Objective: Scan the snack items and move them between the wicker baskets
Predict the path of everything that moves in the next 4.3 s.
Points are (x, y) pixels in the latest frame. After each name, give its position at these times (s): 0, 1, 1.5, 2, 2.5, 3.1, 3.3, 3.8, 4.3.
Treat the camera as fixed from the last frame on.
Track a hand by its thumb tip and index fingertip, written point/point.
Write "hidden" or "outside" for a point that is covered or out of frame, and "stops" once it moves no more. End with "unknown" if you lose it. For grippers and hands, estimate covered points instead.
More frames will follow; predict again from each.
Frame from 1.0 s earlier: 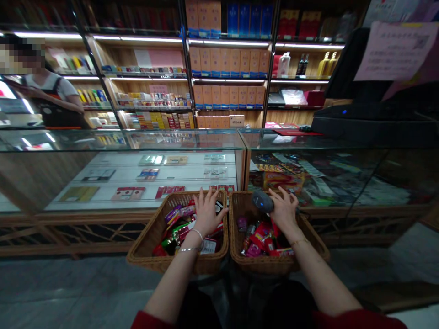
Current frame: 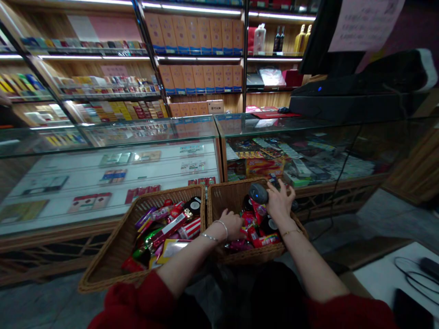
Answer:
gray handheld barcode scanner: (259, 193) (262, 190) (262, 192) (262, 191) (253, 192) (243, 197) stops
red snack stick with white label: (266, 240) (269, 238) (258, 239) (245, 213) (225, 189) stops
left hand: (246, 239)/(242, 230) (264, 247)/(259, 247) (257, 244)/(249, 237) (240, 218)/(240, 213) (218, 197)/(219, 187) stops
right hand: (270, 196)/(264, 193) (272, 196)/(265, 190) (271, 196)/(266, 192) (272, 196)/(266, 192) (262, 194)/(257, 191) (254, 200)/(247, 196) stops

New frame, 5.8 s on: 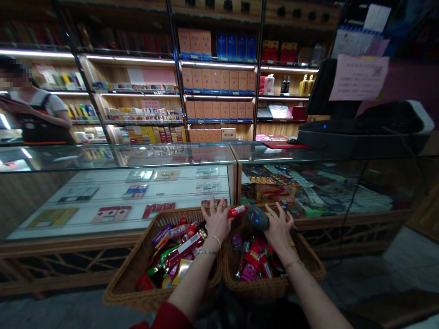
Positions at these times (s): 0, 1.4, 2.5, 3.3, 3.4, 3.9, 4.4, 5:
gray handheld barcode scanner: (258, 218) (225, 220) (269, 214) (271, 214) (271, 214) (272, 213) (257, 212) (252, 222)
red snack stick with white label: hidden hidden hidden (263, 240) (264, 240) (244, 214) (235, 208) (236, 210)
left hand: (231, 218)/(231, 209) (155, 246)/(150, 227) (249, 242)/(249, 230) (266, 255)/(265, 259) (267, 254)/(265, 259) (235, 216)/(239, 210) (228, 216)/(229, 208) (229, 217)/(230, 210)
right hand: (269, 222)/(262, 216) (234, 222)/(229, 219) (280, 219)/(274, 214) (282, 219)/(276, 213) (282, 219)/(276, 213) (282, 218)/(276, 213) (267, 217)/(261, 212) (263, 224)/(256, 220)

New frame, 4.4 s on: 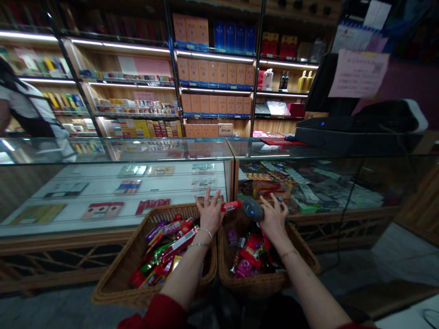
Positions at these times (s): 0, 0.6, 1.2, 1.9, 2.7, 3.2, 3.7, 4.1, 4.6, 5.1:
gray handheld barcode scanner: (253, 209) (249, 219) (248, 219) (248, 219) (248, 219) (249, 216) (251, 210) (244, 203) (224, 206) (217, 211)
red snack stick with white label: (231, 206) (232, 207) (232, 209) (233, 211) (232, 210) (231, 208) (230, 205) (225, 203) (202, 206) (168, 222)
left hand: (224, 213)/(225, 205) (224, 215)/(226, 207) (225, 215)/(227, 208) (224, 214)/(228, 208) (226, 215)/(228, 209) (225, 215)/(226, 208) (222, 213)/(223, 205) (218, 210)/(219, 203) (194, 216)/(192, 211) (162, 221)/(154, 209)
right hand: (264, 214)/(258, 209) (259, 222)/(253, 217) (259, 222)/(253, 219) (258, 223)/(252, 219) (258, 223)/(252, 218) (259, 219)/(253, 213) (261, 216)/(255, 212) (251, 209)/(248, 207) (230, 211)/(227, 206) (222, 217)/(220, 211)

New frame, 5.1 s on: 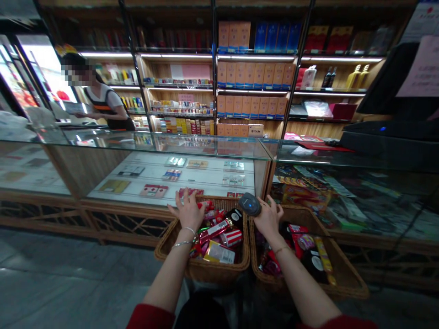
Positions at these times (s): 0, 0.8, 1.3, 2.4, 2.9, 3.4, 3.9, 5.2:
gray handheld barcode scanner: (250, 205) (271, 204) (305, 208) (318, 211) (319, 212) (318, 212) (318, 212) (281, 213)
red snack stick with white label: (204, 207) (192, 208) stops
left hand: (203, 204)/(197, 193) (234, 204)/(224, 188) (275, 214)/(268, 194) (307, 240)/(294, 228) (298, 234)/(295, 224) (297, 239)/(293, 228) (298, 240)/(291, 239) (249, 203)/(249, 197)
right hand: (255, 210)/(253, 205) (281, 210)/(275, 206) (315, 217)/(309, 211) (327, 222)/(321, 216) (326, 222)/(322, 217) (326, 222)/(322, 217) (326, 222)/(321, 216) (293, 220)/(285, 215)

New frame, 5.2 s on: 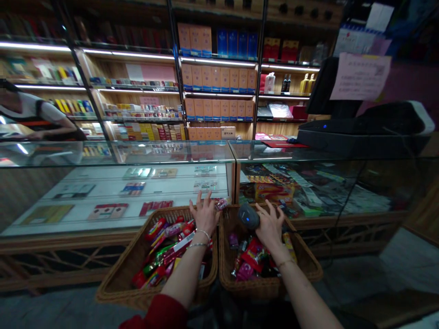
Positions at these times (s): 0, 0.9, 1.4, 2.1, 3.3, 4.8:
gray handheld barcode scanner: (249, 217) (247, 218) (246, 219) (246, 219) (244, 215) (227, 221)
pink candy packet: (221, 204) (224, 206) (224, 207) (224, 207) (221, 202) (168, 223)
left hand: (218, 211)/(217, 205) (221, 214)/(220, 207) (222, 214)/(221, 207) (222, 214)/(221, 207) (219, 209)/(216, 202) (165, 219)/(153, 209)
right hand: (260, 221)/(253, 217) (256, 222)/(251, 219) (255, 222)/(251, 219) (257, 223)/(249, 215) (254, 218)/(248, 207) (237, 223)/(230, 215)

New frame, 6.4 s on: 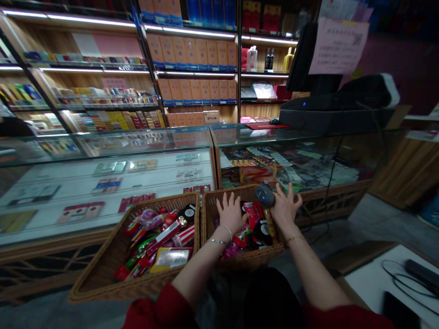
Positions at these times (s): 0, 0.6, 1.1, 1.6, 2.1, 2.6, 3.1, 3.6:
gray handheld barcode scanner: (265, 196) (266, 196) (266, 197) (255, 194) (236, 205) stops
black and gold snack packet: hidden hidden hidden (224, 200) (215, 194) stops
right hand: (275, 203)/(269, 194) (274, 203)/(270, 195) (274, 204)/(269, 195) (264, 201)/(259, 192) (246, 207)/(239, 201) (244, 209)/(239, 206) stops

